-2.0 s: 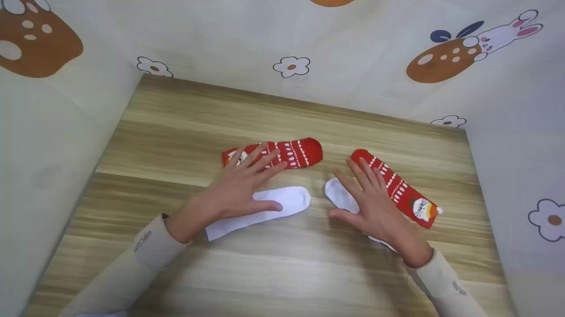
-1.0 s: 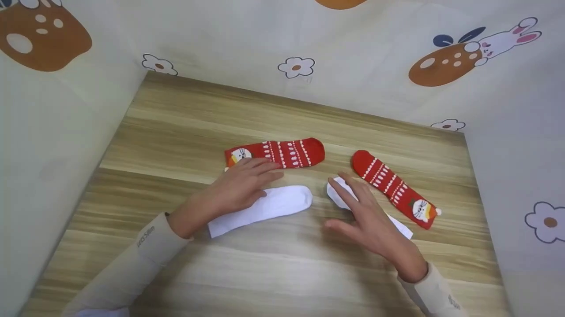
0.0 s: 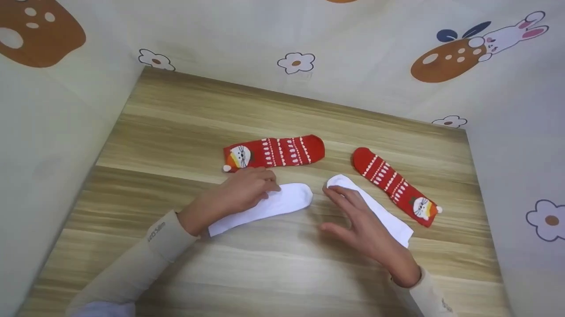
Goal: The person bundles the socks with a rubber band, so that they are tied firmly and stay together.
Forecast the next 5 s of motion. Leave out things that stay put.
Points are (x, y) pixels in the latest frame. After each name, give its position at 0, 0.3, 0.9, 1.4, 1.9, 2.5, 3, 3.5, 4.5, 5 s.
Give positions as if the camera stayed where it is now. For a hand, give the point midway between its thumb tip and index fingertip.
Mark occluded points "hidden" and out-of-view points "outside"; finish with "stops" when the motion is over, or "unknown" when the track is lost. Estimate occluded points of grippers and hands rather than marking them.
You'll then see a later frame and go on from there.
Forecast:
white sock: (262, 207) (264, 207) (264, 209) (264, 211) (262, 216) (264, 220) (267, 220) (276, 221) (290, 222) (293, 222)
right hand: (318, 210) (316, 211) (305, 202) (307, 201) (307, 205) (304, 209) (304, 215) (297, 232) (311, 254) (322, 244)

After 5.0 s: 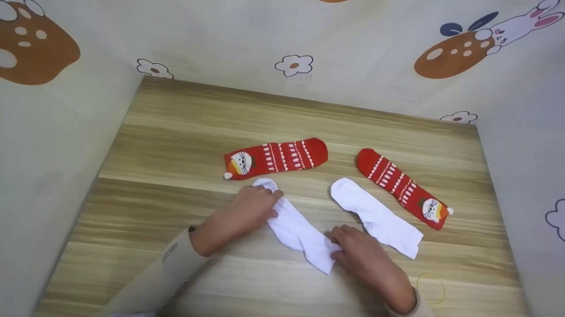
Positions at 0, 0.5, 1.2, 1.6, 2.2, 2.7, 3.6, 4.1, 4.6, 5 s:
left hand: (276, 210) (270, 210) (271, 219) (269, 221) (258, 220) (256, 214) (315, 193) (338, 189) (346, 192) (342, 191)
right hand: (327, 250) (332, 235) (335, 236) (337, 238) (340, 238) (341, 237) (398, 233) (412, 236) stops

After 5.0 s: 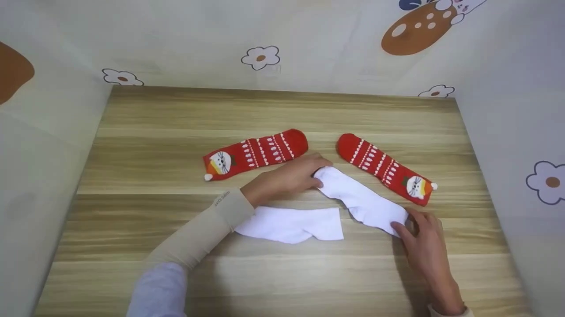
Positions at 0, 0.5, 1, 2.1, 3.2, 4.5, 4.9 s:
white sock: (361, 200) (356, 202) (351, 192) (336, 184) (310, 205) (290, 225) (290, 225)
left hand: (325, 179) (319, 182) (309, 176) (280, 169) (256, 196) (240, 219) (238, 222)
right hand: (395, 218) (392, 220) (395, 204) (390, 191) (362, 201) (334, 218) (332, 219)

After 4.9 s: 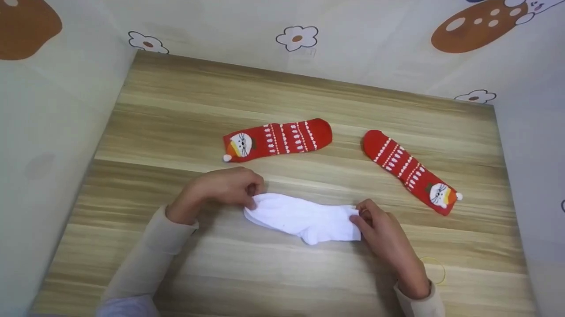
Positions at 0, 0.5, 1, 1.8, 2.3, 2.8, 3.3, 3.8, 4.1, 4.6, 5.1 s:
red patterned sock: (277, 139) (277, 139) (277, 139) (277, 139) (278, 139) (285, 142) (287, 139) (287, 135) (290, 135) (291, 133) (297, 131)
left hand: (254, 208) (255, 209) (263, 191) (244, 146) (239, 150) (244, 157) (252, 165) (258, 169) (262, 172) (268, 177) (279, 184)
right hand: (349, 217) (349, 216) (355, 210) (370, 185) (370, 170) (362, 172) (358, 171) (339, 164) (328, 161) (311, 163) (305, 167)

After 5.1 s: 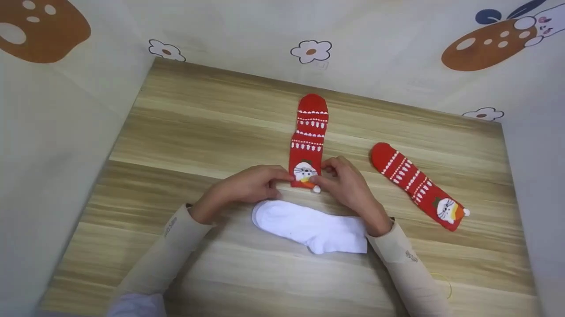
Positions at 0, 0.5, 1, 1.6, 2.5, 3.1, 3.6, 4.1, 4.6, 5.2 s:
red patterned sock: (309, 141) (308, 142) (304, 147) (302, 155) (302, 168) (304, 178) (304, 180) (309, 176) (317, 188) (324, 191)
left hand: (287, 192) (285, 185) (280, 171) (272, 159) (265, 156) (261, 158) (260, 163) (268, 160) (270, 168) (273, 171)
right hand: (313, 176) (316, 176) (324, 177) (328, 179) (334, 182) (337, 182) (341, 183) (351, 181) (365, 187) (378, 193)

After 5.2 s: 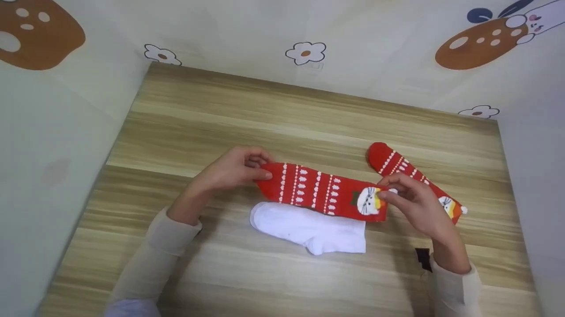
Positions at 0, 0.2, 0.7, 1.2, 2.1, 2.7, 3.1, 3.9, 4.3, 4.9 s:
red patterned sock: (321, 192) (322, 194) (324, 201) (324, 209) (315, 225) (312, 228) (309, 227) (308, 227) (310, 220) (310, 220)
left hand: (270, 172) (272, 175) (273, 181) (273, 190) (262, 211) (257, 214) (255, 214) (259, 214) (259, 208) (280, 193)
right hand: (375, 193) (377, 195) (378, 204) (377, 212) (366, 225) (359, 228) (354, 228) (352, 225) (353, 218) (373, 203)

